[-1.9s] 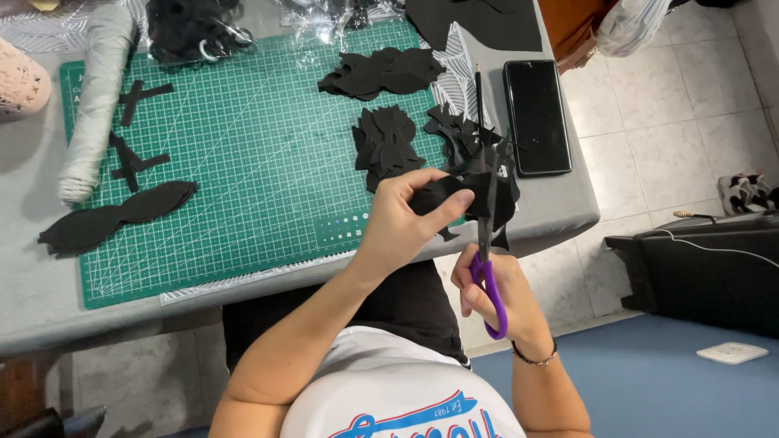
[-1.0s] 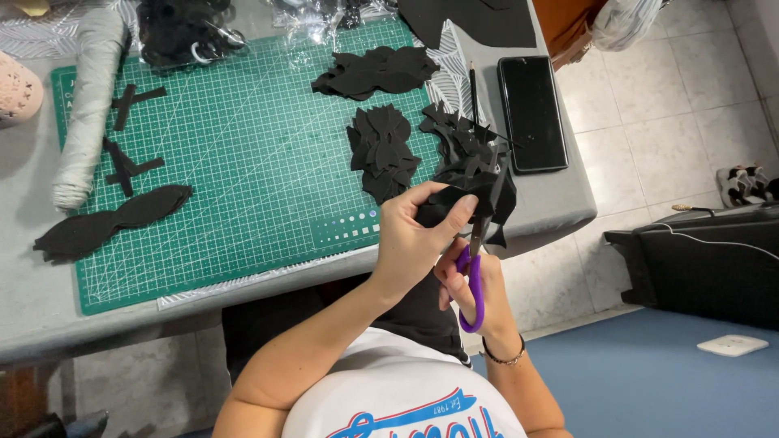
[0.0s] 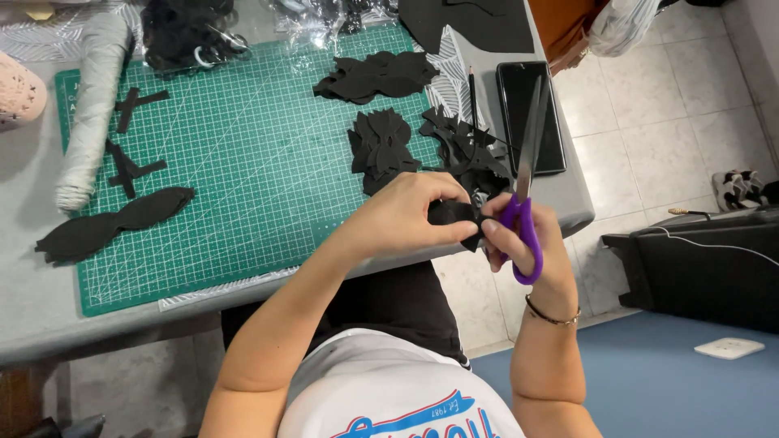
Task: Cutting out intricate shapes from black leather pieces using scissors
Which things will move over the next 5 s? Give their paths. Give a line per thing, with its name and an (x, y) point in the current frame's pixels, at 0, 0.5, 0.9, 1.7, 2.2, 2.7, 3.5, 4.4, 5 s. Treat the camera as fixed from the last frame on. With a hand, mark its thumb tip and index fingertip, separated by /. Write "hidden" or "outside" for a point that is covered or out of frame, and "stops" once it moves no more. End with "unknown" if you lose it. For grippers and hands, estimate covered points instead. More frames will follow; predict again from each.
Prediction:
purple-handled scissors: (523, 189) (553, 189) (501, 237) (471, 241) (472, 241) (480, 242) (485, 243) stops
black leather piece: (463, 219) (479, 188) (455, 168) (458, 167) (459, 167) (472, 172) (479, 180) (482, 190) (484, 193)
left hand: (470, 229)/(468, 213) (476, 206)/(464, 177) (453, 190)/(442, 153) (456, 198)/(452, 154) (457, 200)/(454, 152) (466, 207)/(463, 152) (472, 215)/(476, 150) (476, 224)/(484, 151) (475, 228)/(484, 153)
right hand: (484, 224)/(486, 225) (498, 204)/(493, 205) (481, 289)/(463, 270) (448, 301)/(441, 282) (451, 303)/(448, 291) (460, 307)/(457, 294) (469, 309)/(468, 298) (479, 308)/(479, 298) (474, 305)/(488, 305)

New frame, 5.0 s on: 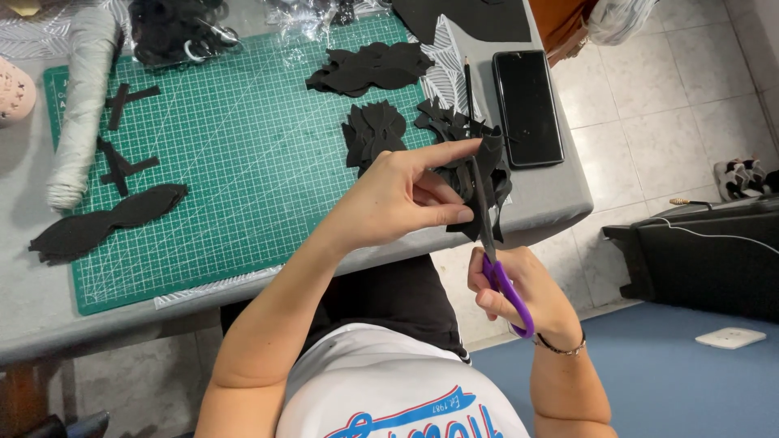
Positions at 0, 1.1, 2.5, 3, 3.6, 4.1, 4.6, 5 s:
purple-handled scissors: (487, 234) (478, 245) (481, 244) (480, 244) (479, 232) (482, 234) (487, 203) (483, 209)
black leather piece: (480, 185) (476, 188) (480, 193) (481, 193) (481, 197) (484, 195) (476, 159) (482, 166)
left hand: (471, 221)/(480, 145) (473, 206)/(470, 197) (478, 189)/(473, 193) (481, 191)/(475, 197) (482, 197)/(470, 208) (484, 193)/(476, 202) (476, 160)/(470, 167) (483, 171)/(477, 180)
right hand: (471, 299)/(485, 298) (448, 283)/(457, 286) (455, 288)/(456, 279) (452, 276)/(457, 275) (458, 282)/(446, 270) (459, 275)/(453, 280) (473, 230)/(463, 239) (460, 246)/(453, 242)

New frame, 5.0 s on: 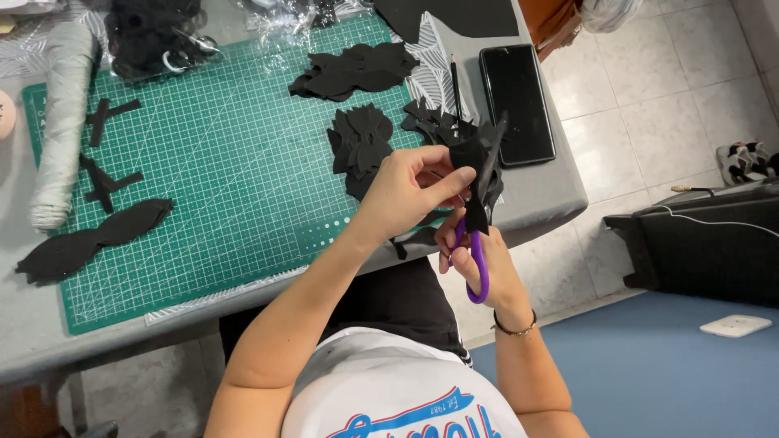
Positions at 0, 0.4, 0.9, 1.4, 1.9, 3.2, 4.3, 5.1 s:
purple-handled scissors: (476, 213) (477, 218) (480, 224) (482, 230) (485, 222) stops
black leather piece: (473, 170) (478, 176) (479, 180) (478, 188) (476, 201) (452, 174) (455, 187) (470, 187)
left hand: (474, 176)/(468, 184) (478, 180)/(473, 188) (478, 185)/(471, 192) (477, 188)/(473, 193) (482, 185)/(480, 187) (463, 172)/(467, 176) (464, 191)/(471, 194) (478, 184)/(479, 184)
right hand: (453, 253)/(448, 247) (452, 254)/(445, 246) (454, 258)/(456, 263) (452, 262)/(458, 275) (461, 266)/(459, 266) (467, 279)/(475, 270) (471, 283)/(486, 281) (466, 268)/(467, 269)

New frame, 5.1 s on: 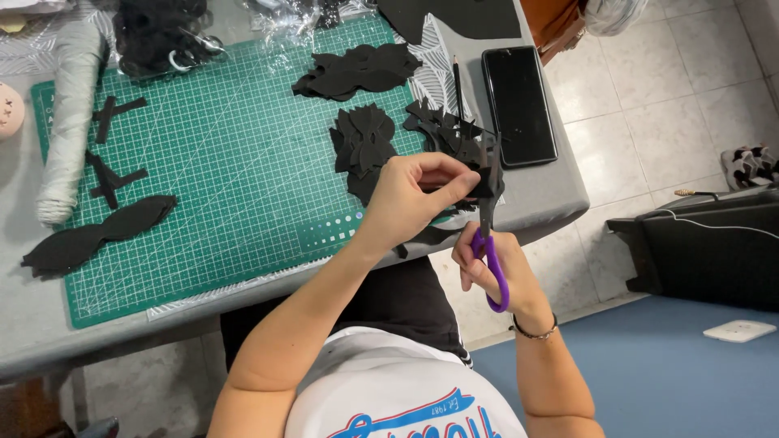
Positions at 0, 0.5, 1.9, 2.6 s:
purple-handled scissors: (487, 217) (484, 216) (518, 188) (330, 233)
black leather piece: (469, 184) (471, 185) (328, 184) (350, 165)
left hand: (477, 181)/(478, 181) (473, 180)/(477, 180) (327, 163)/(313, 145) (330, 235)/(346, 230)
right hand: (465, 265)/(466, 266) (457, 263)/(459, 265) (499, 226)/(525, 179) (355, 278)/(339, 249)

